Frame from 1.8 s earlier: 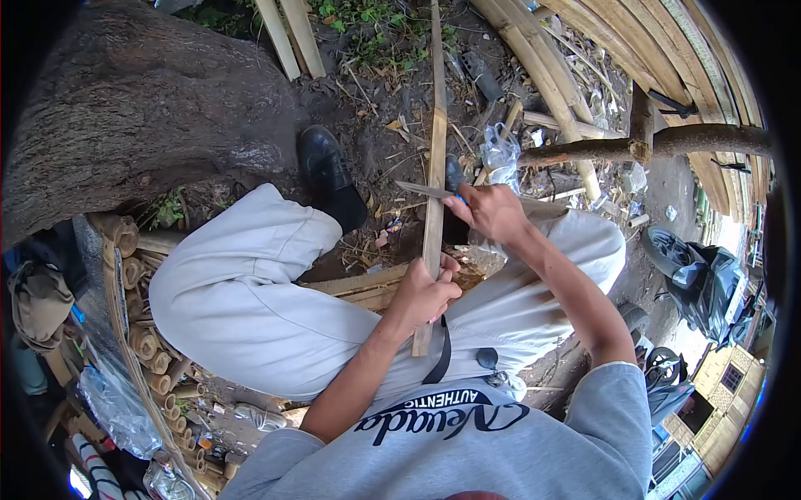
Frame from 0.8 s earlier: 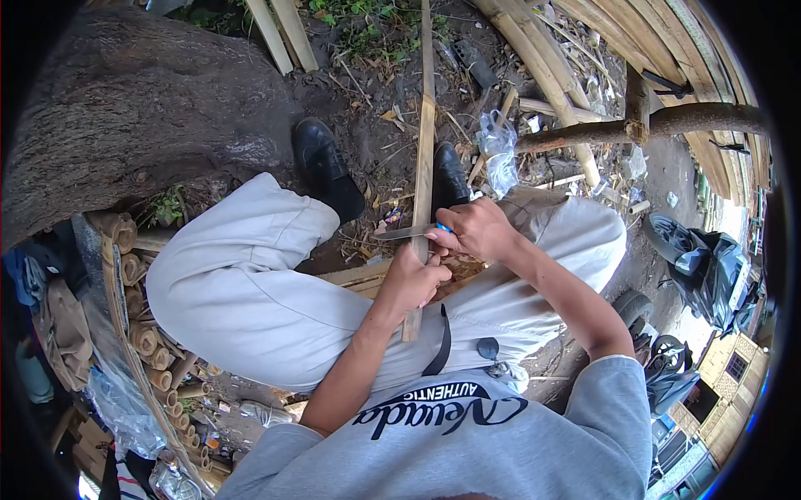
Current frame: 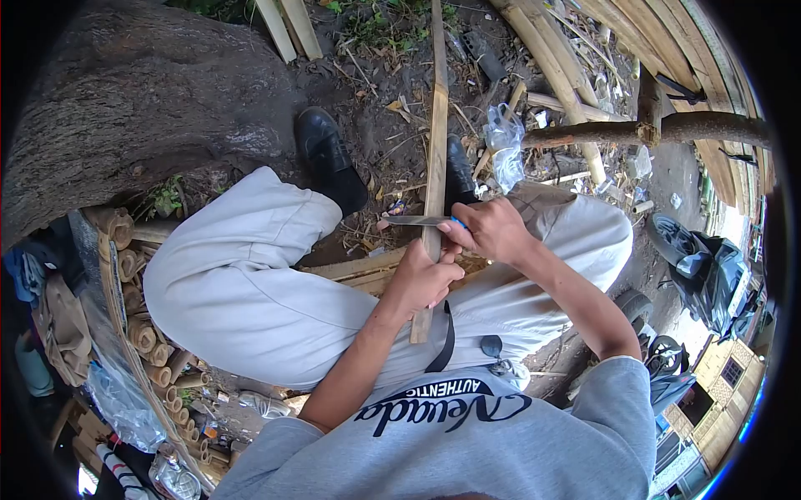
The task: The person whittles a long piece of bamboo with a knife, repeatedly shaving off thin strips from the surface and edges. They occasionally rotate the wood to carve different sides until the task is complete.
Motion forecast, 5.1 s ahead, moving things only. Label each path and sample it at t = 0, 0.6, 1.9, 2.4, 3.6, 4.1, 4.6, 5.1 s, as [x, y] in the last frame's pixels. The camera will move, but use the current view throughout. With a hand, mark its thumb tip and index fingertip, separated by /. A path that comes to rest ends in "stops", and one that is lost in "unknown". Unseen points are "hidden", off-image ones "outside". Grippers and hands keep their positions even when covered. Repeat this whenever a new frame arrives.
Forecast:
knife with blue handle: [432, 221] [436, 146] [460, 112] [433, 223] [466, 126] [422, 171] [448, 111] [436, 201]
right hand: [442, 224]/[470, 223] [435, 148]/[457, 156] [454, 115]/[469, 126] [444, 229]/[469, 229] [468, 137]/[486, 146] [429, 174]/[454, 170] [453, 127]/[474, 131] [449, 203]/[474, 205]

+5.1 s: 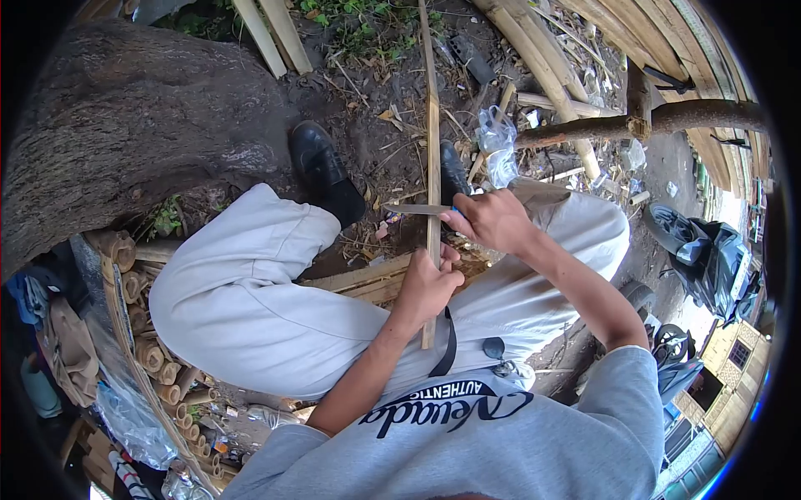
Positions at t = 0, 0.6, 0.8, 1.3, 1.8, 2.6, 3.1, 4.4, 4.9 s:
long bamboo strip: [434, 172] [430, 167] [431, 168] [434, 170] [430, 164] [415, 162] [413, 163] [406, 163] [400, 164]
knife with blue handle: [432, 210] [429, 189] [434, 214] [440, 146] [434, 222] [424, 199] [423, 193] [413, 180] [548, 95]
left hand: [458, 277]/[453, 261] [450, 272]/[444, 260] [448, 269]/[442, 259] [445, 265]/[438, 255] [442, 258]/[429, 250] [417, 252]/[401, 244] [414, 253]/[397, 242] [409, 247]/[389, 238] [401, 253]/[389, 247]
right hand: [444, 212]/[470, 211] [441, 196]/[466, 195] [444, 218]/[473, 212] [450, 157]/[476, 157] [445, 229]/[474, 226] [433, 206]/[462, 195] [430, 199]/[459, 190] [418, 195]/[448, 186] [536, 100]/[551, 94]

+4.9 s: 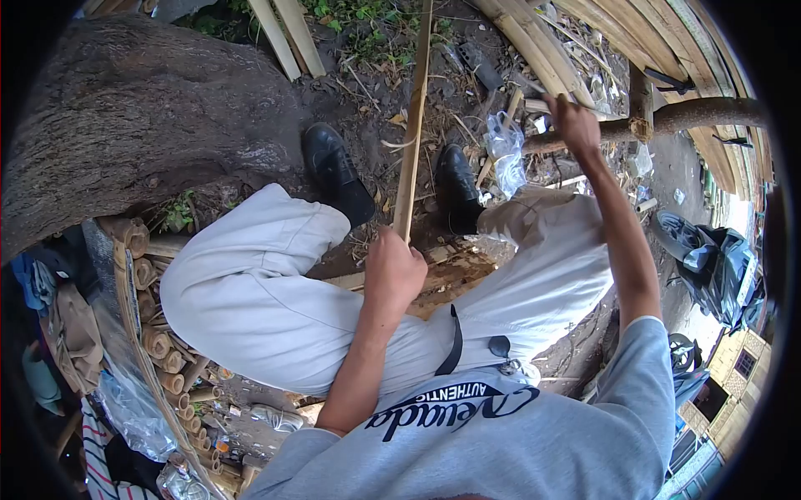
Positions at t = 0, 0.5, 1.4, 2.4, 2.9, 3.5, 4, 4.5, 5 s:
long bamboo strip: [409, 162] [427, 154] [434, 159] [453, 177] [448, 172] [446, 172] [452, 180] [465, 188] [456, 183]
knife with blue handle: [552, 99] [437, 169] [446, 168] [458, 242] [450, 217] [462, 225] [459, 293] [478, 180] [467, 305]
left hand: [410, 248]/[397, 242] [443, 240]/[419, 234] [458, 236]/[440, 233] [439, 231]/[454, 242] [438, 226]/[448, 236] [432, 224]/[453, 233] [433, 222]/[438, 216] [450, 225]/[469, 230] [440, 222]/[448, 220]
right hand: [541, 104]/[555, 98] [448, 178]/[472, 173] [459, 172]/[480, 181] [470, 252]/[493, 252] [457, 219]/[483, 212] [479, 236]/[496, 245] [469, 301]/[495, 291] [489, 196]/[508, 208] [482, 306]/[507, 301]

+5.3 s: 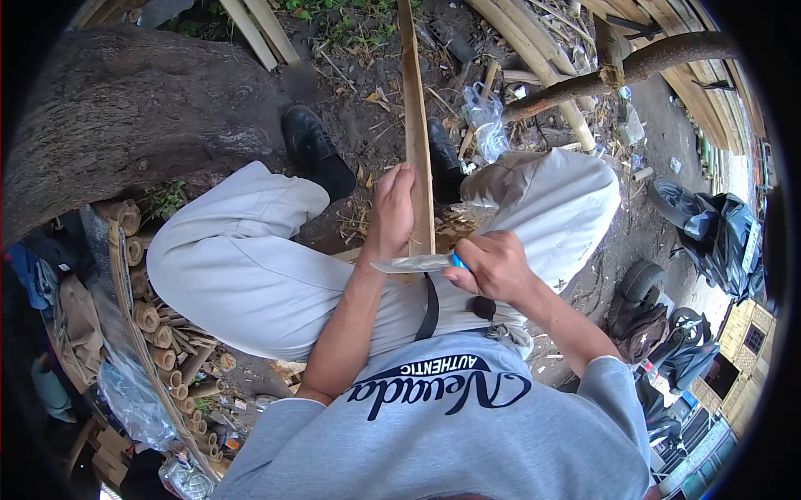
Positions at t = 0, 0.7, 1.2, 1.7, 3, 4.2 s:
knife with blue handle: [432, 262] [440, 216] [436, 249] [428, 242] [442, 207] [423, 147]
right hand: [438, 261]/[471, 253] [445, 234]/[472, 234] [438, 262]/[464, 256] [441, 237]/[469, 239] [447, 232]/[475, 230] [431, 156]/[455, 159]

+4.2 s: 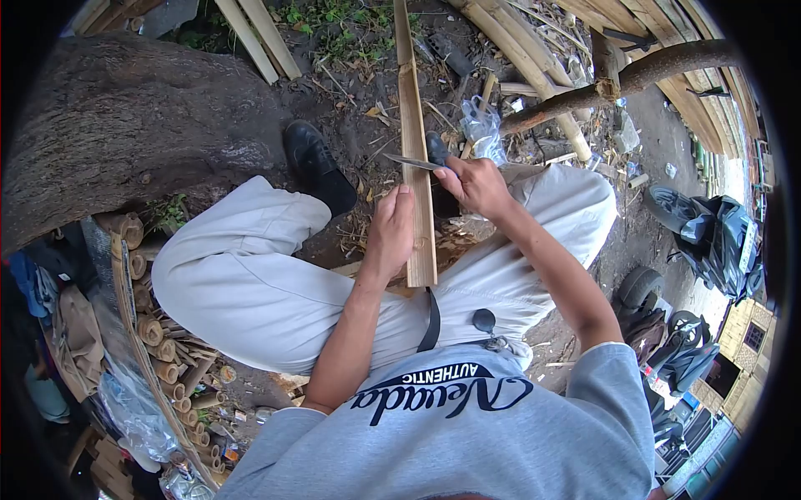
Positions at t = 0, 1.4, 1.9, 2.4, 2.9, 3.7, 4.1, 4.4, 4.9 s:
long bamboo strip: [414, 144] [385, 130] [392, 128] [391, 124] [391, 123] [391, 128] [394, 138] [392, 140] [399, 141]
knife with blue handle: [425, 165] [425, 93] [420, 104] [413, 117] [407, 114] [393, 108] [401, 202] [405, 192] [463, 97]
left hand: [404, 185]/[417, 205] [375, 189]/[382, 211] [379, 190]/[392, 206] [375, 188]/[405, 199] [377, 185]/[410, 199] [393, 197]/[423, 200] [422, 230]/[428, 227] [434, 237]/[430, 225] [442, 238]/[433, 227]
right hand: [434, 174]/[456, 177] [421, 98]/[436, 97] [445, 67]/[454, 77] [423, 122]/[442, 118] [451, 57]/[463, 68] [401, 112]/[423, 112] [415, 206]/[441, 198] [417, 202]/[442, 193] [458, 99]/[479, 102]

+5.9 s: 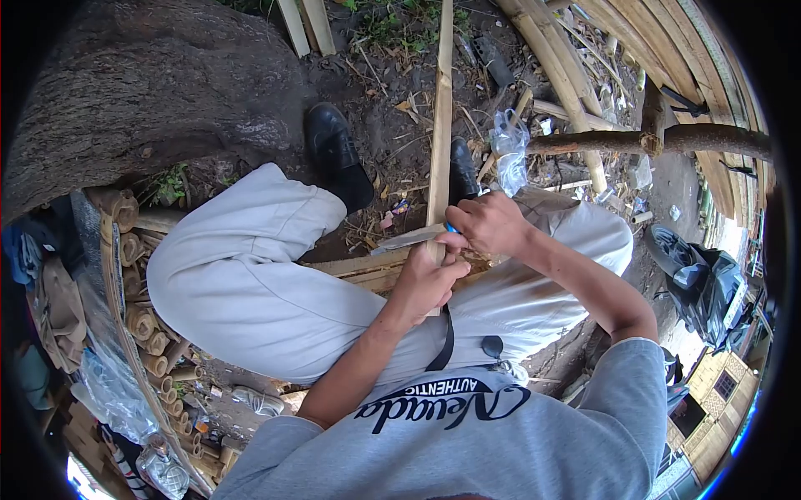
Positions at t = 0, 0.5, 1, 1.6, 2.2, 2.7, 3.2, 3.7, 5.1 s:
long bamboo strip: [441, 157] [436, 157] [443, 147] [448, 145] [446, 145] [449, 142] [444, 137] [444, 144] [444, 156]
knife with blue handle: [427, 232] [434, 218] [509, 113] [510, 95] [450, 182] [460, 144] [451, 127] [446, 195] [461, 175]
right hand: [440, 238]/[466, 223] [451, 201]/[477, 186] [508, 126]/[521, 138] [504, 99]/[519, 109] [456, 188]/[483, 186] [475, 150]/[493, 160] [463, 134]/[484, 139] [462, 193]/[486, 195] [479, 177]/[497, 181]

